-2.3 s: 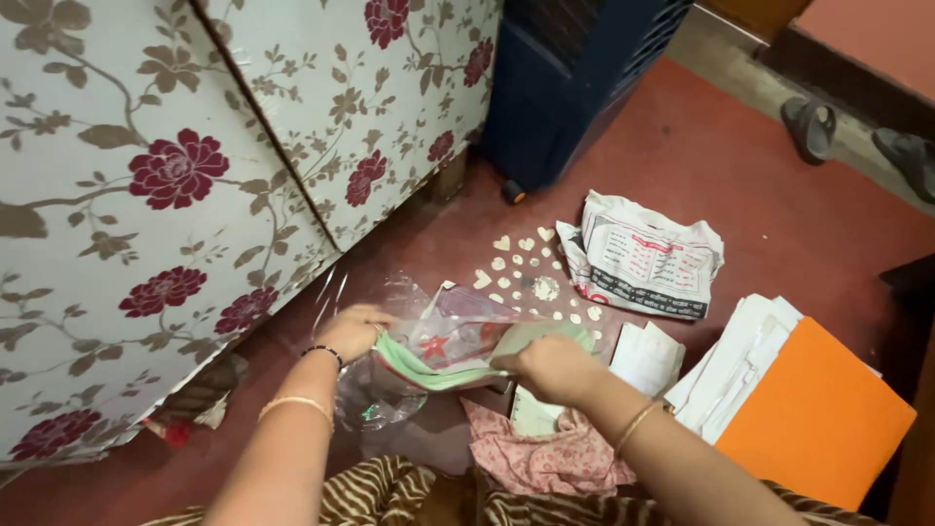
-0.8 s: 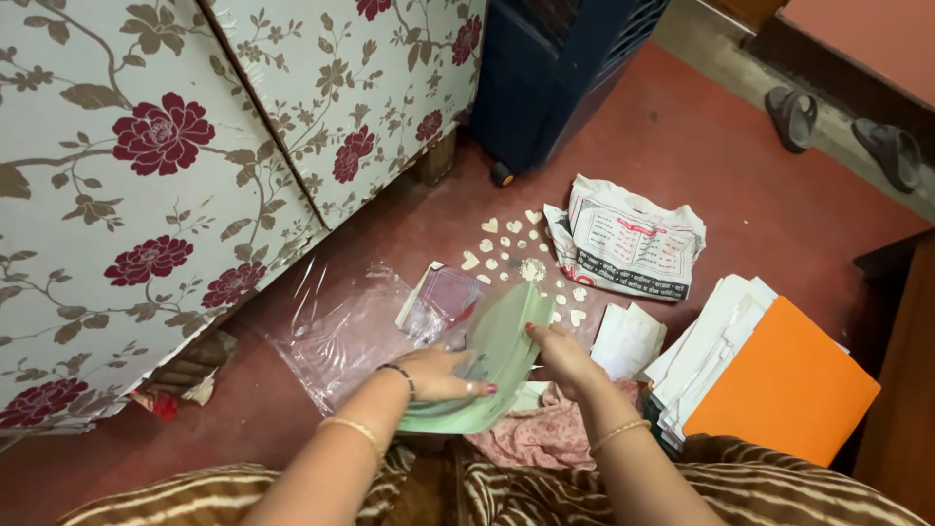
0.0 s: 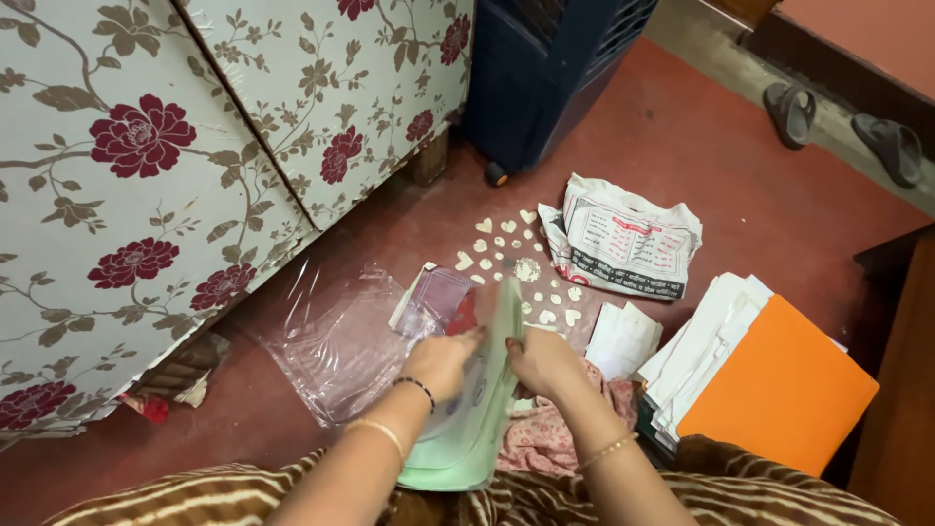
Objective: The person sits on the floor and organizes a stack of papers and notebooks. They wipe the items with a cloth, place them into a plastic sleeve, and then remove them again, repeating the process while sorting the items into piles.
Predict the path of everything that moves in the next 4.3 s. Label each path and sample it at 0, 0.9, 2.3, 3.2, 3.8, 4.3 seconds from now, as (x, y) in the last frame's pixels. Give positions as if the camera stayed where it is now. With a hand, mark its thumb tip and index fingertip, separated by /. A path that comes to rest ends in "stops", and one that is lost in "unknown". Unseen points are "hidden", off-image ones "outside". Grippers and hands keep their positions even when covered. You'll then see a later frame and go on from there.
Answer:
translucent plastic folder with red flowers: (465, 387) (479, 383) (492, 405) (488, 394) (465, 363) (469, 359)
stack of green and white stamped papers: (479, 392) (501, 394) (511, 405) (504, 398) (491, 363) (490, 359)
left hand: (451, 361)/(487, 327) (476, 386)/(487, 319) (459, 338)/(461, 321) (450, 312)/(459, 301) (425, 290)/(427, 292) (400, 274)/(422, 301)
right hand: (508, 340)/(520, 366) (525, 329)/(536, 353) (548, 365)/(562, 347) (533, 316)/(531, 315) (509, 289)/(498, 290) (525, 309)/(486, 314)

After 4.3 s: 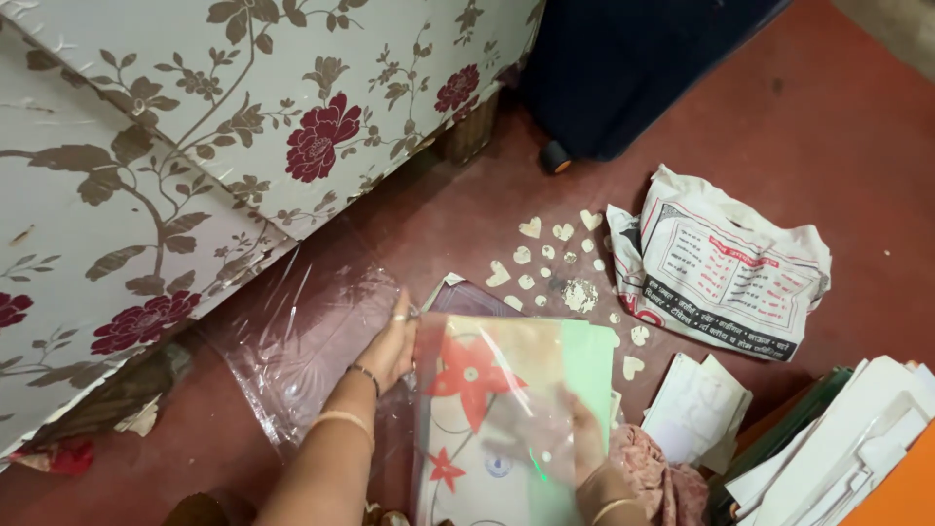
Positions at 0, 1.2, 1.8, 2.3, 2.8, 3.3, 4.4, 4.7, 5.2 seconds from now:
translucent plastic folder with red flowers: (489, 431) (485, 431) (494, 433) (475, 445) (468, 450) (462, 433) (515, 415) (551, 441) (544, 433)
stack of green and white stamped papers: (519, 435) (520, 434) (516, 435) (504, 441) (503, 442) (493, 435) (524, 436) (568, 458) (554, 443)
left hand: (410, 296)/(437, 329) (439, 323)/(439, 323) (471, 319)/(459, 320) (513, 351)/(479, 342) (509, 322)/(484, 339) (432, 343)/(383, 321) (540, 371)/(533, 363) outside (628, 407)/(567, 425)
right hand: (576, 377)/(520, 374) (493, 385)/(499, 351) (564, 362)/(599, 343) (546, 359)/(527, 367) (529, 381)/(523, 371) (540, 418)/(581, 378) (572, 414)/(549, 394) (604, 399)/(559, 351) (560, 393)/(546, 372)

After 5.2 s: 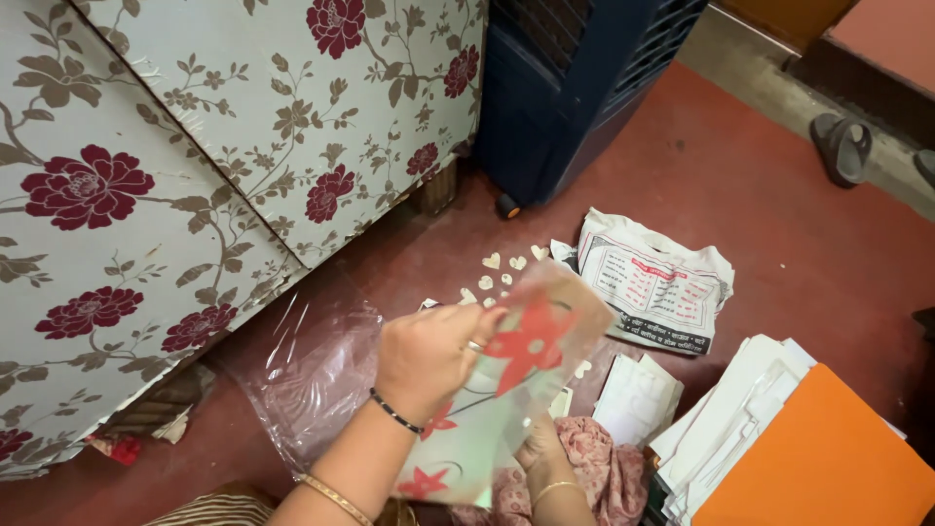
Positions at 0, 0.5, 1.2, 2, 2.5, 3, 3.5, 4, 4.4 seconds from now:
translucent plastic folder with red flowers: (489, 392) (456, 370) (461, 372) (439, 356) (450, 384) (472, 373) (398, 385) (359, 362) (321, 351)
stack of green and white stamped papers: (497, 397) (475, 375) (486, 381) (461, 370) (472, 401) (487, 396) (415, 392) (429, 375) (525, 333)
left hand: (499, 315)/(476, 337) (409, 294)/(394, 316) (376, 424)/(377, 418) (396, 399)/(400, 401) (395, 406)/(399, 413) (375, 356)/(398, 371) (289, 302)/(314, 288) (249, 305)/(273, 299) (192, 339)/(210, 328)
right hand: (513, 384)/(504, 372) (519, 376)/(513, 377) (507, 427)/(523, 418) (515, 384)/(526, 379) (502, 438)/(484, 407) (474, 415)/(445, 382) (439, 386)/(443, 359) (472, 392)/(480, 359) (569, 349)/(576, 310)

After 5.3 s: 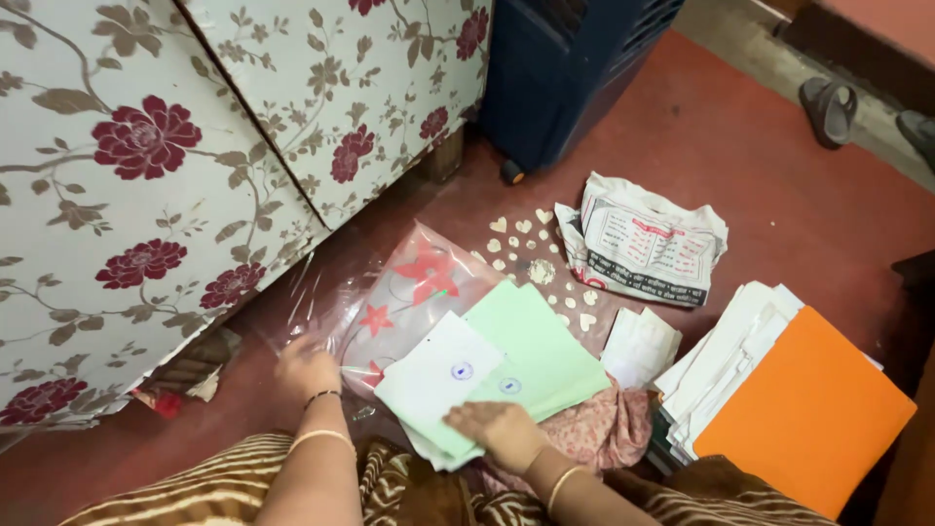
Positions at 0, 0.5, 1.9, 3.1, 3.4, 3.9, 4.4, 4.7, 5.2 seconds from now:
stack of green and white stamped papers: (497, 368) (507, 386) (524, 391) (536, 374) (540, 312) (528, 375) (554, 327) (542, 316) (543, 317)
left hand: (314, 357)/(309, 347) (426, 397)/(409, 366) (484, 405)/(475, 377) (464, 332)/(476, 333) (501, 341)/(497, 322) (518, 323)/(511, 317) (428, 287)/(434, 320) (462, 301)/(484, 323) (472, 294)/(504, 311)
right hand: (475, 427)/(452, 413) (533, 411)/(545, 370) (559, 375)/(574, 369) (566, 344)/(549, 337) (573, 331)/(568, 319) (574, 344)/(567, 342) (618, 317)/(598, 307) (606, 309)/(584, 298) (606, 301)/(586, 291)

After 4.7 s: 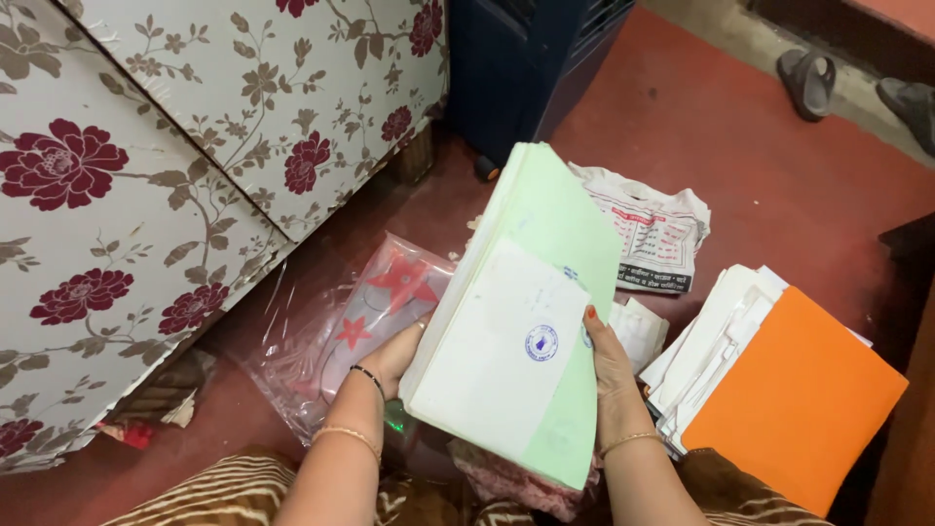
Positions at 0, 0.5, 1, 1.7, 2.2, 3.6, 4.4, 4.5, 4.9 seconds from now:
translucent plastic folder with red flowers: (383, 324) (383, 324) (383, 324) (383, 324) (383, 324) (376, 306) (358, 306) stops
stack of green and white stamped papers: (523, 319) (522, 320) (510, 372) (529, 386) (530, 351) (526, 401) (509, 421) stops
left hand: (437, 307)/(464, 329) (445, 300)/(480, 316) (455, 355)/(476, 365) (493, 395)/(462, 376) (474, 355)/(458, 338) (411, 386)/(420, 356) (406, 365)/(411, 345) (386, 376)/(395, 341) (408, 348)/(413, 323)
right hand: (589, 309)/(568, 298) (588, 301)/(569, 290) (558, 348)/(550, 339) (545, 395)/(553, 377) (553, 359)/(557, 345) (549, 402)/(553, 391) (532, 424)/(528, 416) stops

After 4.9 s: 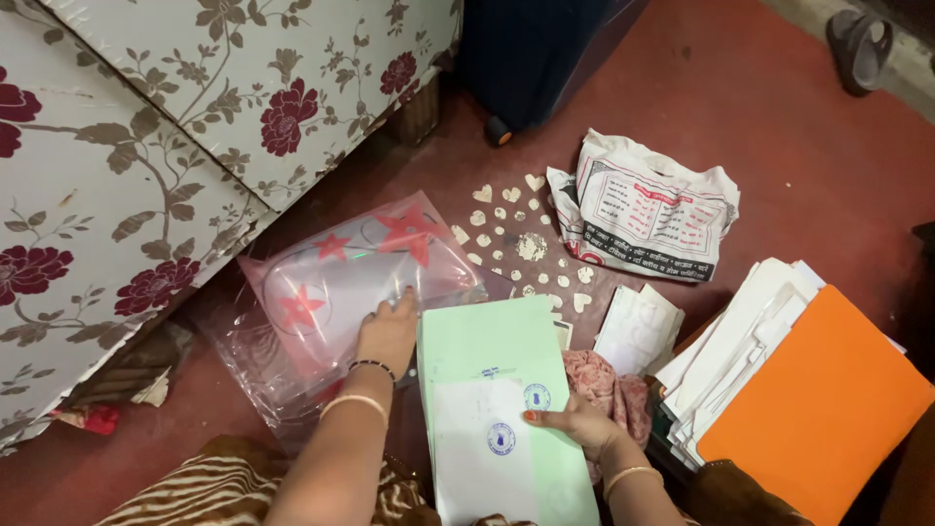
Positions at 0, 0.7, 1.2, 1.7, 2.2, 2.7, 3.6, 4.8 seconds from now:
translucent plastic folder with red flowers: (355, 289) (413, 274) (415, 258) (416, 248) stops
stack of green and white stamped papers: (504, 419) (524, 374) (502, 350) (515, 349) (510, 348) (509, 347) (530, 332) (516, 334)
left hand: (402, 331)/(409, 304) (386, 366)/(385, 315) (379, 360)/(359, 340) (409, 372)/(411, 364) (401, 357)/(426, 369) (442, 366)/(440, 368) (402, 330)/(467, 363) (431, 417)/(425, 375)
right hand: (530, 419)/(528, 408) (556, 377)/(554, 364) (537, 359)/(527, 356) (536, 359)/(536, 356) (525, 370)/(521, 370) (511, 378)/(499, 384) (545, 371)/(530, 365) (511, 378)/(501, 377)

